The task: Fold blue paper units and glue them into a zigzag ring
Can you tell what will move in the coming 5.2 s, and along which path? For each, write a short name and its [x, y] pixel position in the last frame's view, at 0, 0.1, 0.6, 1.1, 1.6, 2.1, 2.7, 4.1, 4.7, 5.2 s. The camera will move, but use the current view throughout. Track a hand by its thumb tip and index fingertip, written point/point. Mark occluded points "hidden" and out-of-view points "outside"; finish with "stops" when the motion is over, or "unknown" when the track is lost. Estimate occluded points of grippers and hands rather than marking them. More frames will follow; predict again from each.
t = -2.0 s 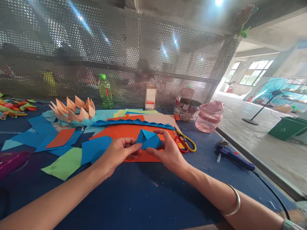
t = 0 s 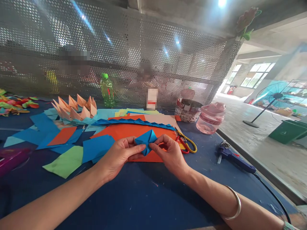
left hand: [147, 146]/[146, 146] [147, 146]/[146, 146] [152, 151]/[151, 150] [151, 151]/[150, 154] [149, 152]/[147, 156] [151, 153]/[146, 158] [150, 148]/[144, 155] [148, 146]/[150, 145] [146, 148]/[147, 147] [143, 146]/[148, 147]
right hand: [151, 144]/[155, 148] [151, 144]/[155, 148] [152, 145]/[156, 149] [150, 146]/[157, 138] [151, 146]/[156, 135] [147, 150]/[153, 139] [148, 147]/[155, 138] [149, 149]/[152, 147] [153, 146]/[148, 146] [155, 146]/[148, 145]

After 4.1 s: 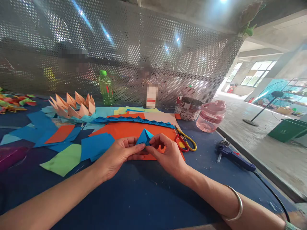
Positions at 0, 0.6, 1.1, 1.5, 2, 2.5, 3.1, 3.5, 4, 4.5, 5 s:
left hand: [147, 144]/[149, 144] [145, 146]/[146, 146] [142, 144]/[147, 145] [141, 143]/[148, 143] [145, 147]/[149, 145] [144, 145]/[148, 146] [144, 144]/[148, 146] [145, 143]/[147, 146] [147, 143]/[147, 148] stops
right hand: [148, 147]/[151, 146] [153, 145]/[147, 144] [154, 144]/[147, 143] [154, 145]/[146, 144] [151, 146]/[147, 146] [152, 145]/[145, 145] [152, 147]/[144, 145] [153, 146]/[149, 145] [144, 148]/[149, 142] [148, 146]/[146, 148] [148, 145]/[147, 149]

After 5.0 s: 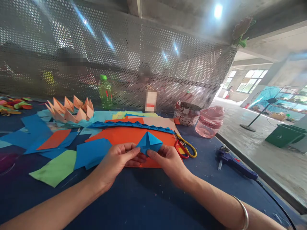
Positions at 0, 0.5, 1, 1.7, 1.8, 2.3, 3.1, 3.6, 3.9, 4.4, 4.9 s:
left hand: [143, 148]/[144, 156] [147, 152]/[150, 154] [145, 148]/[144, 152] [148, 156]/[149, 154] [147, 157]/[148, 155] [142, 153]/[146, 154] [141, 151]/[145, 153] [143, 150]/[144, 153] [142, 146]/[142, 149] [143, 147]/[142, 149] [146, 151]/[145, 154]
right hand: [148, 151]/[146, 156] [153, 146]/[155, 139] [152, 154]/[153, 138] [150, 154]/[149, 154] [150, 153]/[149, 154] [151, 151]/[144, 151] [152, 153]/[142, 153] [152, 156]/[141, 156] [154, 147]/[158, 134] [147, 149]/[145, 152] [147, 152]/[145, 157]

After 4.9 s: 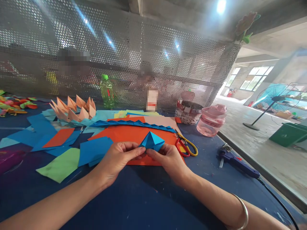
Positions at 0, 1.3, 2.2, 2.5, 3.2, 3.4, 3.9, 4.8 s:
right hand: [148, 150]/[147, 155] [152, 146]/[152, 149] [153, 145]/[150, 146] [150, 150]/[147, 149] [150, 151]/[147, 149] [152, 150]/[146, 149] [153, 151]/[146, 151] [155, 155]/[146, 154]

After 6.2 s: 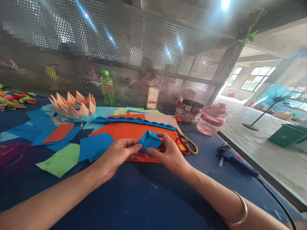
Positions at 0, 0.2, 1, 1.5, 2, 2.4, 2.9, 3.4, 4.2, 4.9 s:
left hand: [146, 146]/[145, 150] [145, 143]/[146, 148] [147, 148]/[146, 149] [148, 150]/[149, 147] [146, 147]/[146, 149] [145, 145]/[147, 147] [144, 145]/[147, 147] [143, 145]/[147, 147] [144, 145]/[147, 147] [144, 140]/[142, 145]
right hand: [148, 148]/[152, 138] [152, 142]/[154, 136] [155, 145]/[152, 134] [152, 145]/[152, 146] [150, 148]/[150, 145] [152, 145]/[151, 145] [154, 146]/[146, 145] [154, 146]/[146, 146] [153, 148]/[145, 149] [149, 144]/[152, 140]

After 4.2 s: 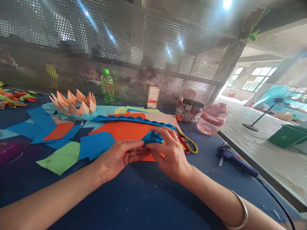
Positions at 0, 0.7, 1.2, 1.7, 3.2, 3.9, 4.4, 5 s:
folded blue paper unit: [153, 138] [149, 136] [153, 142] [151, 142] [147, 136] [147, 137] [146, 139] [147, 140]
left hand: [144, 143]/[147, 145] [144, 139]/[142, 144] [150, 146]/[147, 152] [147, 145]/[144, 151] [145, 139]/[141, 139] [145, 141]/[141, 137] [145, 141]/[142, 133] [147, 146]/[145, 143]
right hand: [153, 147]/[145, 148] [149, 143]/[152, 139] [146, 150]/[147, 155] [147, 149]/[147, 149] [152, 142]/[154, 144] [150, 142]/[147, 138] [150, 142]/[150, 143] [151, 143]/[151, 144]

